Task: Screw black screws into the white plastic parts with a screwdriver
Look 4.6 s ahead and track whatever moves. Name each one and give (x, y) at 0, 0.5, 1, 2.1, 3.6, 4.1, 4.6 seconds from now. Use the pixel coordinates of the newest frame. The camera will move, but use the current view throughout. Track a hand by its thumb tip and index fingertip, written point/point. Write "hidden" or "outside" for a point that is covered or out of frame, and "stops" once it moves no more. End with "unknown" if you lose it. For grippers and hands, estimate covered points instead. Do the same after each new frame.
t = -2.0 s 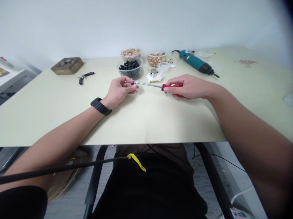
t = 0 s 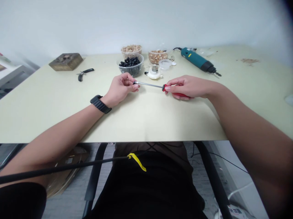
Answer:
red-handled screwdriver: (168, 88) (168, 88) (168, 88) (163, 83) (175, 90) stops
small black screw piece: (135, 83) (135, 80) (137, 80) (132, 80) (143, 88) stops
left hand: (141, 88)/(133, 83) (142, 87)/(134, 80) (142, 82)/(135, 80) (131, 82)/(131, 82) (142, 90)/(141, 89) stops
right hand: (160, 91)/(167, 96) (159, 88)/(167, 95) (159, 88)/(167, 95) (162, 89)/(164, 89) (178, 96)/(180, 89) stops

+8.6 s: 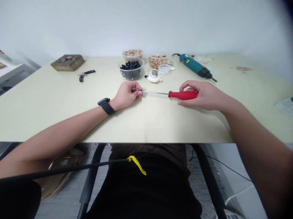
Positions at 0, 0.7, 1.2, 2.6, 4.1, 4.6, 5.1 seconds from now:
right hand: (176, 102)/(180, 94) (177, 103)/(180, 94) (177, 102)/(179, 95) (176, 104)/(179, 101) (177, 102)/(179, 99) stops

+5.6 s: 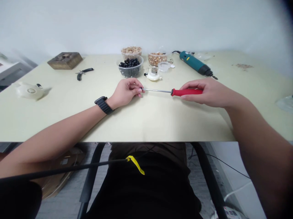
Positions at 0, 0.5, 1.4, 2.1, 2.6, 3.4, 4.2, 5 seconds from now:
left hand: (144, 91)/(141, 89) (144, 91)/(141, 89) (140, 92)/(139, 91) (139, 93)/(139, 91) (135, 91)/(140, 89) (134, 90)/(140, 90) (133, 91)/(140, 90) (132, 92)/(140, 90)

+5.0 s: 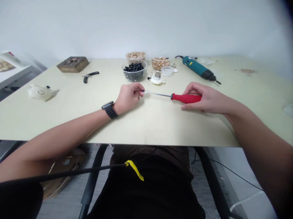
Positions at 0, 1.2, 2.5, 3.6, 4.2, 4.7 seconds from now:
small black screw piece: (143, 92) (144, 92) (144, 92) (142, 87) (150, 91) (152, 91)
left hand: (136, 95)/(144, 93) (136, 94)/(144, 93) (137, 94)/(144, 93) (145, 89)/(142, 88) (155, 94)/(148, 92) (156, 90)/(148, 91)
right hand: (177, 107)/(185, 98) (178, 96)/(185, 103) (179, 98)/(184, 100) (176, 97)/(179, 96) (146, 93)/(150, 91) (149, 95)/(150, 92)

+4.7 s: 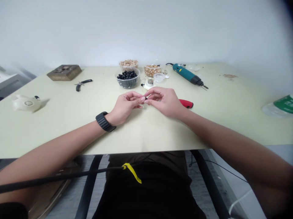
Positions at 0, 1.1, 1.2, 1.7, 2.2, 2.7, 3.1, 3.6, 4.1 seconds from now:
small black screw piece: (146, 98) (164, 79) (162, 81) (153, 91) (153, 93) (153, 94) (154, 94) (153, 95) (149, 96)
white plastic part with metal top: (149, 84) (152, 82) (151, 85) (144, 97) (145, 97) (144, 97) (144, 96) (145, 97) hidden
left hand: (150, 98)/(142, 98) (148, 91)/(156, 79) (148, 93)/(154, 79) (144, 101)/(147, 89) (145, 102)/(147, 90) (147, 101)/(146, 90) (150, 103)/(147, 90) (152, 102)/(149, 91) (148, 98)/(149, 96)
right hand: (143, 102)/(144, 99) (160, 83)/(164, 79) (159, 84)/(162, 80) (152, 94)/(152, 91) (152, 96)/(150, 93) (153, 98)/(150, 94) (155, 98)/(152, 95) (152, 99)/(152, 97) (146, 102)/(148, 95)

